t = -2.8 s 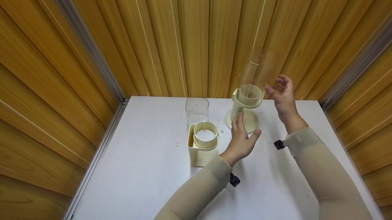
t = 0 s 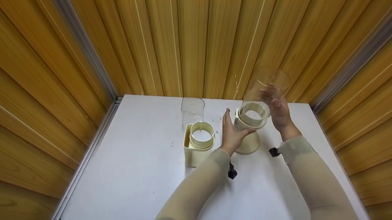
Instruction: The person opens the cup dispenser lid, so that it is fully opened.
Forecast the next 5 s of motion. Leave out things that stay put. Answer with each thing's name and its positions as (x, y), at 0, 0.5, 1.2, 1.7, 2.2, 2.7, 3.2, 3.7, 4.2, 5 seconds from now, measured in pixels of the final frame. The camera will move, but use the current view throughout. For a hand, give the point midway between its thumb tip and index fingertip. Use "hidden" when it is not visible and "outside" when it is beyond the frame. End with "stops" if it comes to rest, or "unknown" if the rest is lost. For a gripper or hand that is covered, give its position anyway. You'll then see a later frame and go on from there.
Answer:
cream round-base dispenser stand: (249, 128) (249, 135) (250, 139) (251, 141) stops
tall clear cylindrical dispenser lid: (263, 95) (266, 103) (268, 107) stops
left hand: (245, 120) (252, 128) (253, 134) (252, 137) (252, 138) stops
right hand: (273, 93) (275, 100) (277, 106) (278, 109) (271, 116) stops

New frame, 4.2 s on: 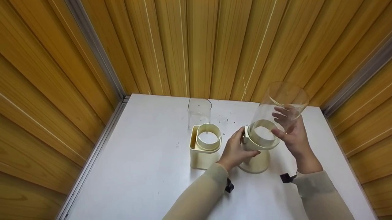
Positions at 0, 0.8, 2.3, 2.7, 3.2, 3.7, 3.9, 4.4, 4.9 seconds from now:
tall clear cylindrical dispenser lid: (278, 112) (278, 113) (280, 113) (279, 112) (281, 110) (285, 106) (290, 100) (302, 85) (316, 78)
right hand: (280, 119) (281, 119) (281, 117) (280, 117) (283, 113) (286, 109) (290, 104) (304, 89) (320, 81)

